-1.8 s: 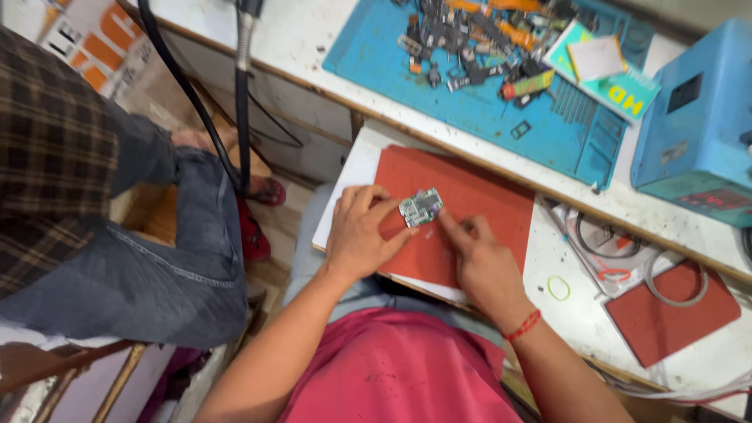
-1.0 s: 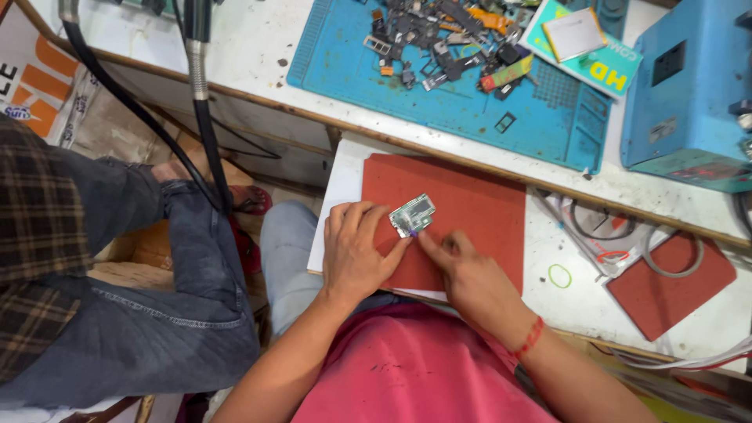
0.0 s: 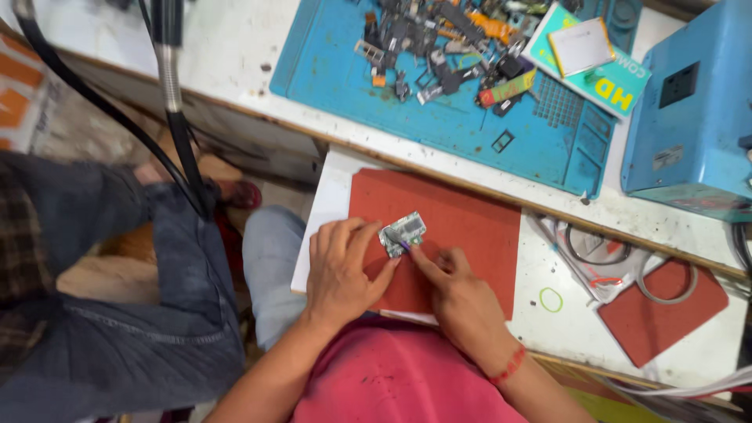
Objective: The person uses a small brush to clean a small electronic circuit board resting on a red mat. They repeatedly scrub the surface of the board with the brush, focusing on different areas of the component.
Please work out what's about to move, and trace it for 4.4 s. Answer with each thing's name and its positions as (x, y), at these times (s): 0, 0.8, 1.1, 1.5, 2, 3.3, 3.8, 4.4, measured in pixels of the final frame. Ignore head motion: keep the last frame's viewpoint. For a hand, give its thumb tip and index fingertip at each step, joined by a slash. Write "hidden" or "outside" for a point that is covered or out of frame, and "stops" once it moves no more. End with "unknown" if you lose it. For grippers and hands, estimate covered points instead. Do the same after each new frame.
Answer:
small purple-handled brush: (401, 241) (397, 245) (413, 239) (401, 247) (418, 245) (396, 248) (390, 254) (412, 228)
right hand: (442, 288)/(416, 249) (439, 291)/(411, 250) (450, 284)/(429, 240) (445, 289)/(412, 250) (452, 294)/(432, 249) (442, 288)/(408, 250) (439, 296)/(404, 253) (448, 268)/(426, 231)

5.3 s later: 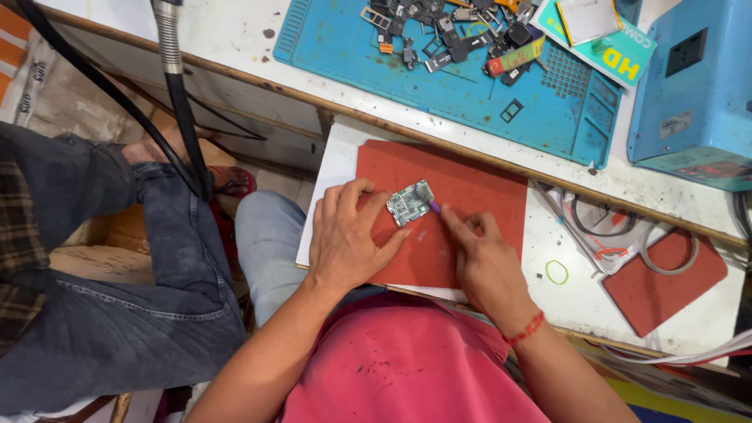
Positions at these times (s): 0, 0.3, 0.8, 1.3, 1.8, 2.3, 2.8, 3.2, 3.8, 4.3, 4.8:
small purple-handled brush: (430, 201) (427, 213) (424, 212) (415, 214) (433, 195) (422, 201) (400, 204) (408, 212) stops
right hand: (463, 242)/(446, 206) (466, 259)/(441, 219) (467, 257)/(436, 214) (457, 253)/(427, 215) (468, 237)/(449, 200) (461, 243)/(434, 203) (444, 246)/(418, 208) (445, 261)/(415, 215) stops

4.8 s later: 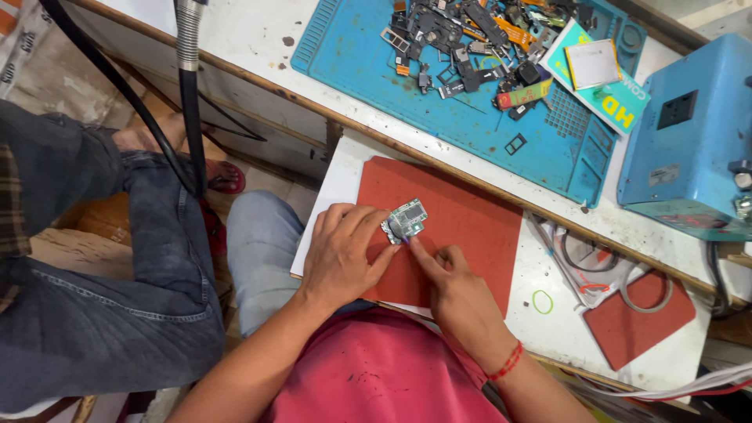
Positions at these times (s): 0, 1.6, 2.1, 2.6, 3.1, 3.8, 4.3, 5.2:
small purple-handled brush: (402, 234) (415, 217) (417, 220) (415, 215) (414, 225) (397, 221) (401, 237) (413, 210)
right hand: (442, 282)/(413, 239) (447, 251)/(428, 220) (444, 249)/(429, 225) (443, 247)/(427, 218) (451, 265)/(427, 227) (434, 261)/(410, 225) (436, 287)/(409, 244) (440, 258)/(427, 216)

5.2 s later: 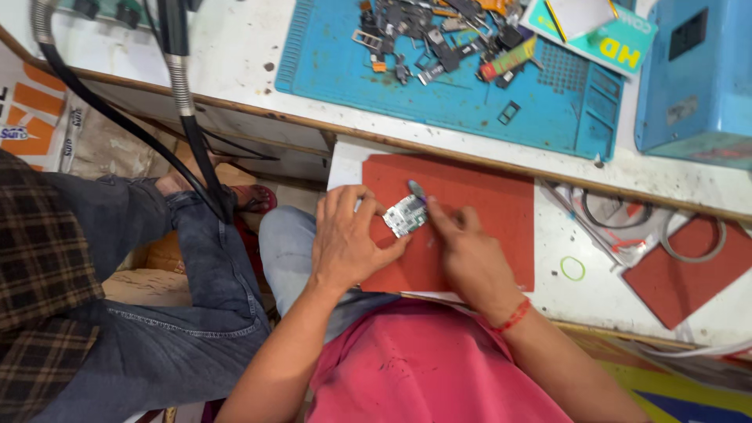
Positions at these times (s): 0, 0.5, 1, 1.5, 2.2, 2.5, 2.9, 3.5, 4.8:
small purple-handled brush: (421, 195) (414, 206) (410, 224) (404, 227) (412, 221) (428, 220) (416, 225) (418, 213) (421, 215)
right hand: (455, 238)/(435, 199) (458, 247)/(427, 207) (456, 261)/(421, 225) (449, 262)/(414, 227) (454, 253)/(427, 221) (465, 258)/(440, 219) (466, 252)/(432, 216) (457, 241)/(422, 210) (465, 254)/(433, 213)

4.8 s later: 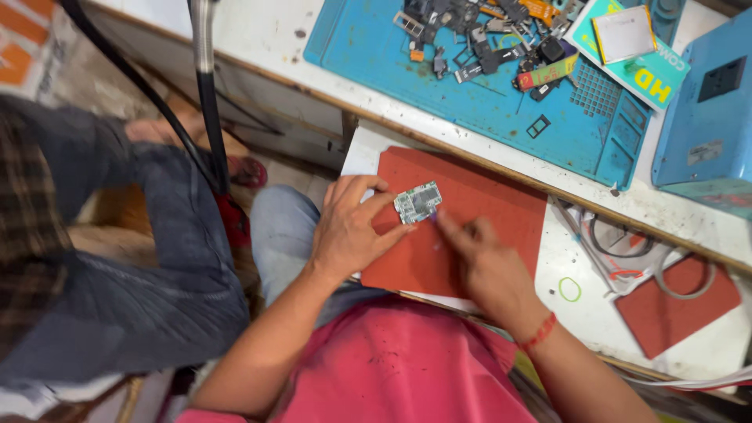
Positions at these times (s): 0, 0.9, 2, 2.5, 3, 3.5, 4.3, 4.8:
small purple-handled brush: (429, 210) (431, 198) (422, 206) (407, 218) (414, 213) (419, 203) (423, 224) (406, 202)
left hand: (410, 228)/(394, 197) (409, 227)/(392, 196) (411, 226)/(396, 197) (405, 226)/(391, 192) (403, 225)/(395, 179) stops
right hand: (468, 255)/(442, 211) (465, 245)/(445, 201) (459, 251)/(432, 207) (447, 252)/(414, 214) (454, 253)/(427, 213) (457, 240)/(430, 202) (468, 266)/(436, 222) (448, 247)/(421, 204)

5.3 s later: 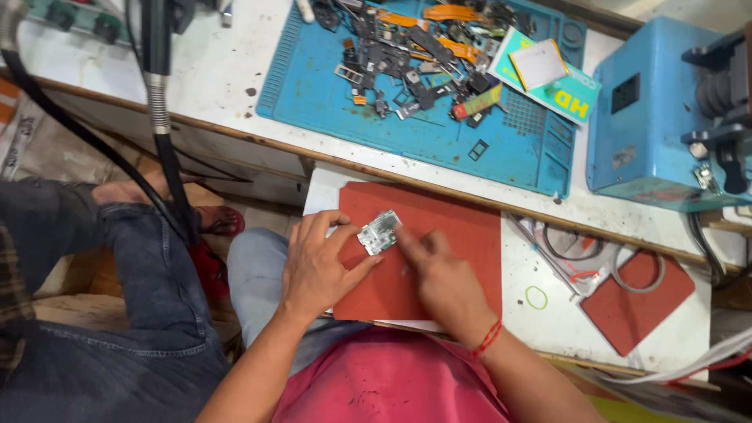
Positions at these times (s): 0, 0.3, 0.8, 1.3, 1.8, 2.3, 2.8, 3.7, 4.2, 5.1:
small purple-handled brush: (392, 227) (396, 215) (395, 216) (403, 219) (402, 219) (409, 212) (398, 215) (390, 226) (393, 248) (402, 226)
right hand: (423, 265)/(400, 223) (429, 255)/(407, 217) (430, 253)/(407, 217) (432, 256)/(412, 221) (434, 255)/(415, 222) (443, 252)/(421, 212) (431, 255)/(407, 220) (423, 263)/(402, 228) (440, 283)/(400, 244) (434, 256)/(411, 222)

